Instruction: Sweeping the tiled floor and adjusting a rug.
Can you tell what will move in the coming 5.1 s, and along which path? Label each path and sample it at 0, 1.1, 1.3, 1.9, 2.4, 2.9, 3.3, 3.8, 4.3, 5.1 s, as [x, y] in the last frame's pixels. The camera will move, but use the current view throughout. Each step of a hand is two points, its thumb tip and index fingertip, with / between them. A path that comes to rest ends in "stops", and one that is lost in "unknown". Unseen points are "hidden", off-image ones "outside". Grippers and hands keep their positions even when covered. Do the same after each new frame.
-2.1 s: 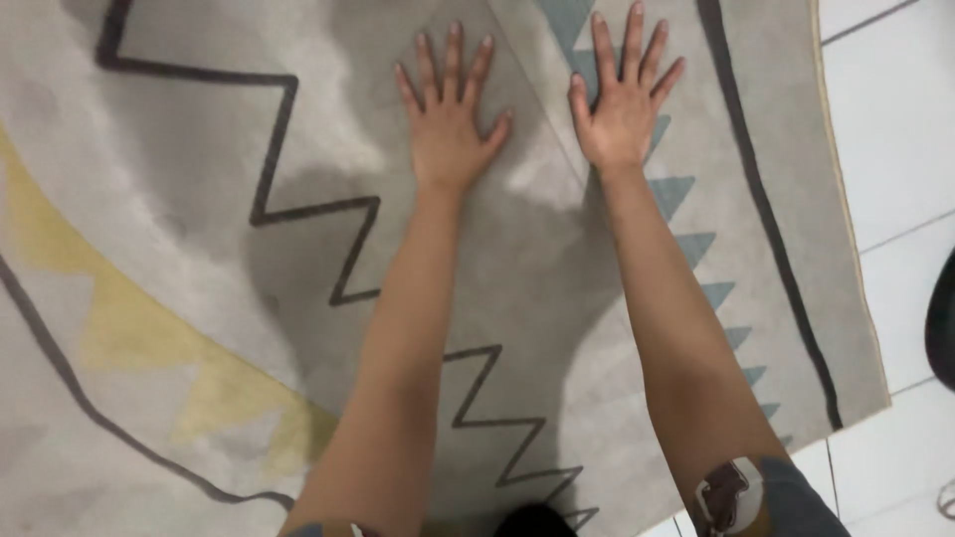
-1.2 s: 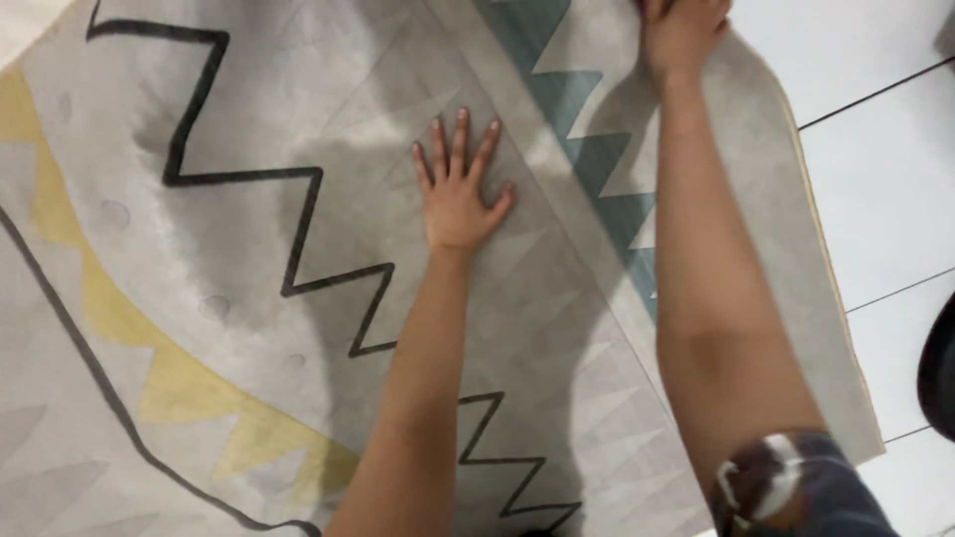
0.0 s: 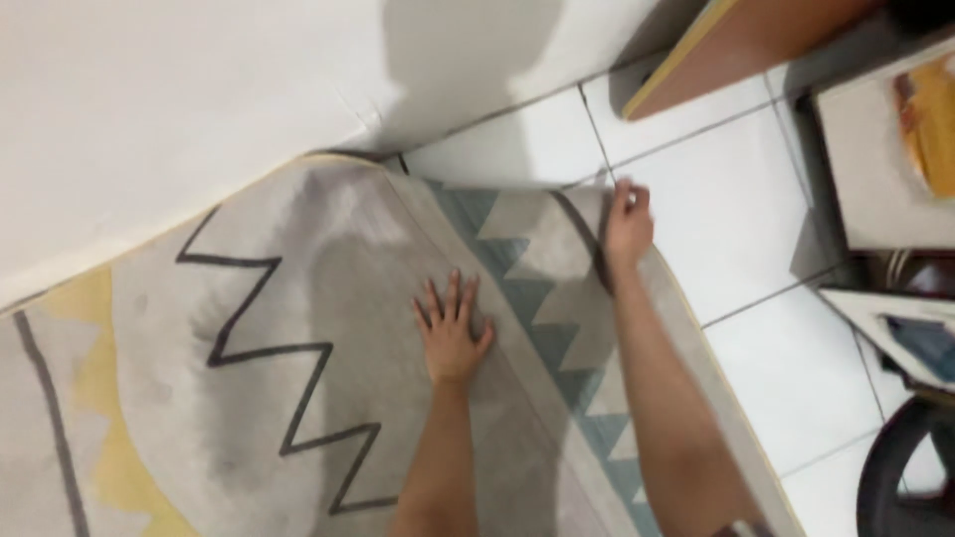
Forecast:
grey zigzag-patterned rug: [224, 425] [242, 470] [237, 464] stops
left hand: [489, 320]/[474, 276] [491, 316]/[477, 274] [492, 316]/[478, 273] [488, 317]/[473, 273] [498, 383]/[490, 337] outside outside outside outside outside
right hand: [616, 186]/[624, 192] [627, 243]/[626, 196] [557, 211]/[574, 167] [536, 352]/[555, 320] [518, 442]/[538, 410] [528, 506]/[545, 477] outside outside outside outside

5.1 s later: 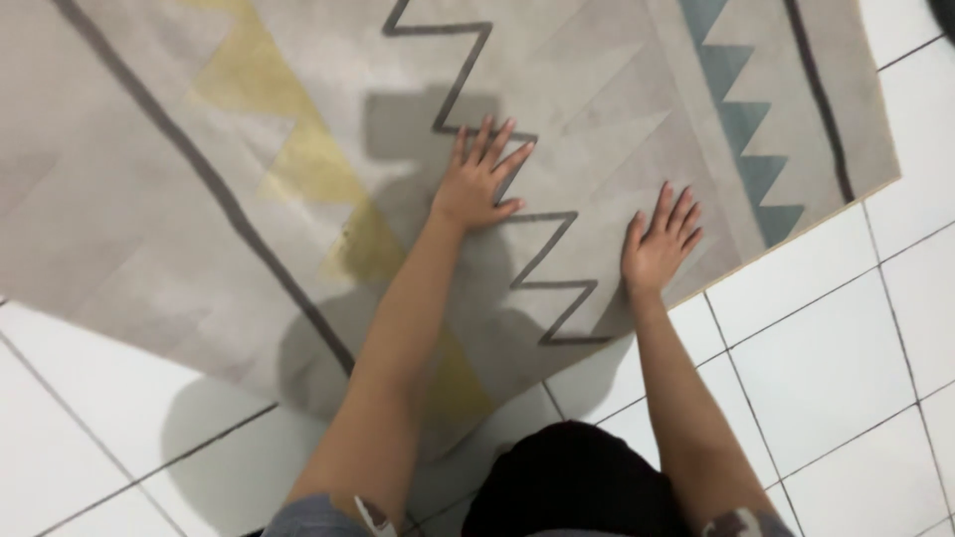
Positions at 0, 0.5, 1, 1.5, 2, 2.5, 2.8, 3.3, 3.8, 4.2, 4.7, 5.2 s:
grey zigzag-patterned rug: [298, 104] [298, 104] [298, 104] [298, 104] [366, 146] [468, 138] [492, 129] [404, 157] [256, 214] [191, 244] [155, 270] [60, 291]
left hand: [519, 212]/[527, 150] [339, 321]/[364, 269] [232, 382]/[192, 346] [212, 374]/[130, 354] [277, 303]/[285, 280] [408, 231]/[469, 227] [352, 180]/[386, 178] [159, 258]/[191, 259] [6, 501]/[51, 519] outside outside outside
right hand: [637, 218]/[667, 188] [519, 249]/[537, 200] [295, 304]/[297, 232] [268, 367]/[240, 321] [280, 286]/[281, 281] [325, 251]/[322, 239] [357, 224]/[356, 209] [354, 244]/[350, 229] [313, 307]/[319, 289] [283, 358]/[283, 337] [181, 376]/[183, 347] [160, 381]/[159, 341]

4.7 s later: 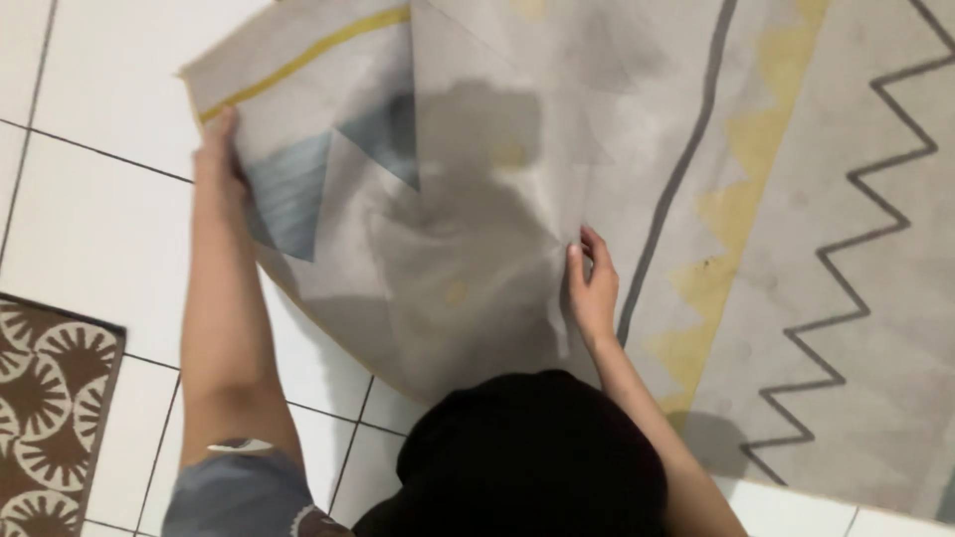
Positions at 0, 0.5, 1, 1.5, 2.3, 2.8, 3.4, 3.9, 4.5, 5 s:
grey zigzag-patterned rug: [612, 172] [600, 140] [557, 132] [534, 133] [492, 111] [578, 83] [576, 88] [558, 77] [531, 61] [563, 59]
left hand: [226, 106]/[233, 114] [192, 113]/[190, 111] [181, 124]/[186, 122] [150, 125]/[163, 124] [149, 112]/[69, 89] [357, 48]/outside [364, 23]/[356, 23] unknown
right hand: [574, 247]/[581, 229] [563, 238]/[574, 212] [532, 233]/[561, 203] [492, 212]/[511, 157] [442, 153]/[428, 94] [398, 122]/[373, 65] [411, 140]/[381, 76] [402, 70]/outside [443, 45]/outside [410, 36]/outside

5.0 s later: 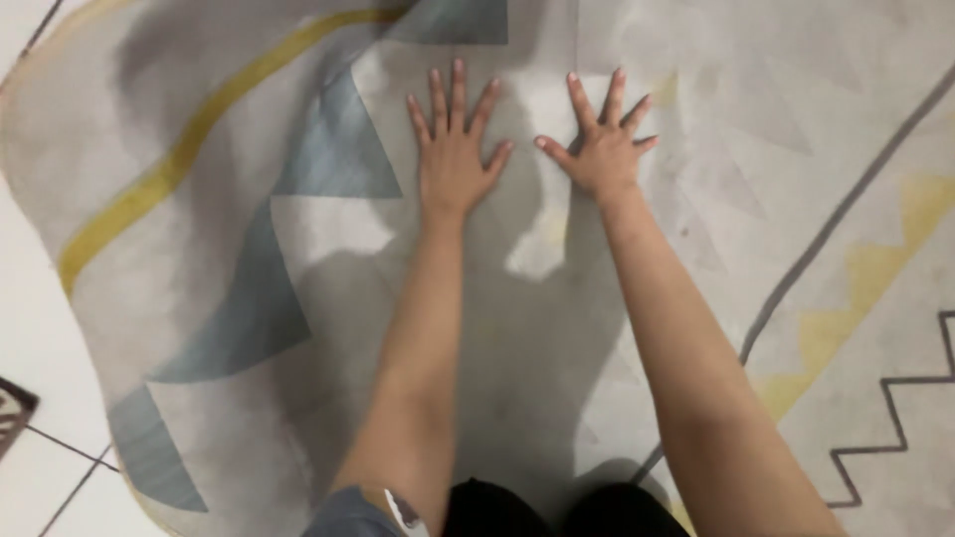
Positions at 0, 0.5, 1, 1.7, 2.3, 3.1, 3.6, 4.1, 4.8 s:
grey zigzag-patterned rug: [686, 254] [686, 254] [617, 269] [600, 276] [610, 274] [736, 231] [836, 116] [871, 70] [650, 363]
left hand: [511, 143]/[492, 77] [500, 180]/[488, 123] [490, 194]/[482, 143] [486, 190]/[479, 138] [485, 180]/[470, 135] [558, 170]/[546, 142] [570, 157]/[557, 127] [568, 105]/[546, 53] [562, 118]/[557, 54]
right hand: [535, 149]/[573, 79] outside [590, 11]/outside [564, 58]/[596, 28] [580, 46]/[591, 53] [586, 48]/[586, 53] outside outside [603, 263]/[624, 231]

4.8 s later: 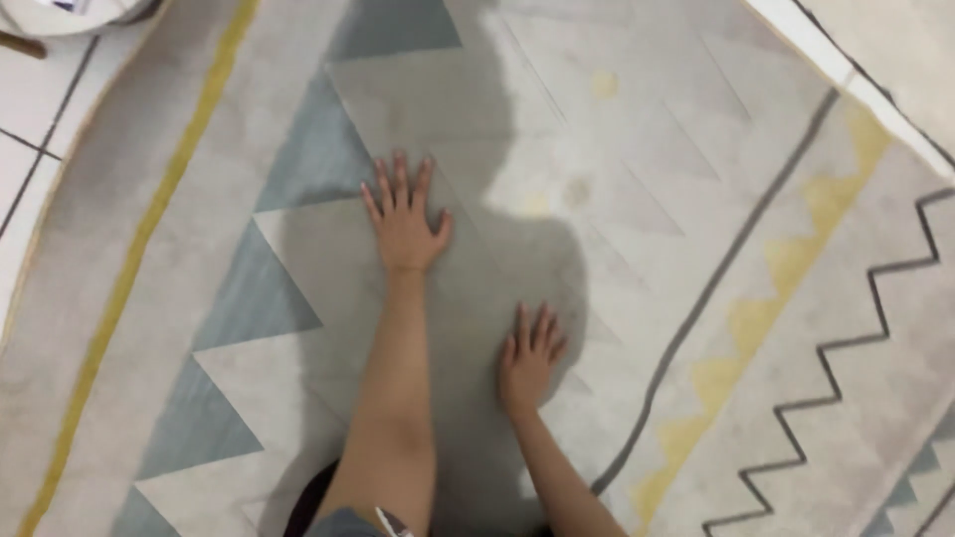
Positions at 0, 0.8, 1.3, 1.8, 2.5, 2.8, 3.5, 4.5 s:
left hand: [445, 212]/[425, 159] [351, 398]/[349, 346] [355, 423]/[352, 370] [345, 426]/[340, 379] [350, 459]/[334, 415] [358, 470]/[341, 432] [395, 512]/[380, 471] [393, 518]/[380, 477]
right hand: [509, 336]/[524, 304] [537, 443]/[570, 420] [539, 461]/[574, 441] [546, 489]/[583, 475] [617, 516]/[658, 515] [607, 525]/[643, 524] [523, 529]/[560, 519] outside

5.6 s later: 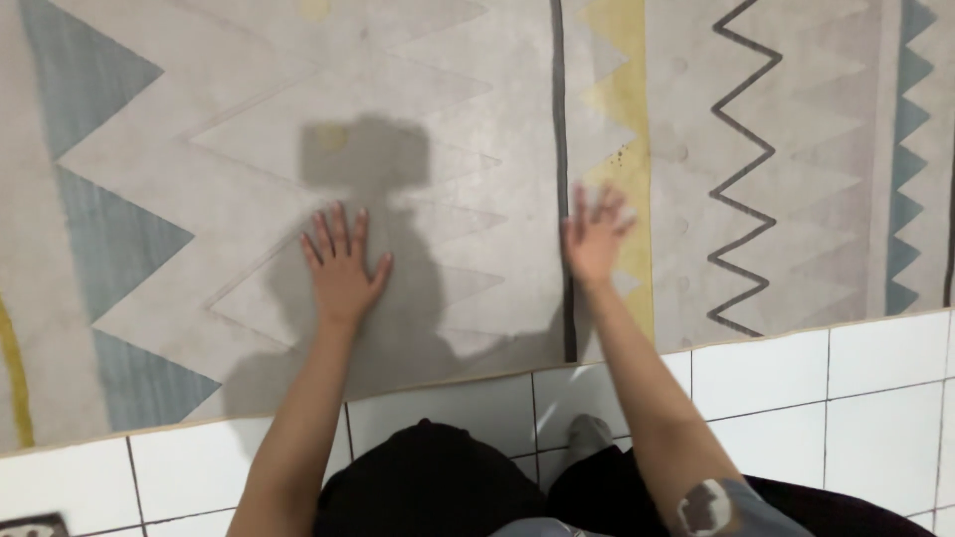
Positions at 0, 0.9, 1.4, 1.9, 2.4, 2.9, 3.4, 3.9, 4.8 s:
left hand: [387, 254]/[357, 211] [365, 304]/[371, 283] [276, 219]/[307, 143] [232, 112]/[273, 23] unknown
right hand: [567, 221]/[586, 185] [440, 279]/[427, 263] [598, 126]/[534, 71] [636, 36]/[542, 7] unknown

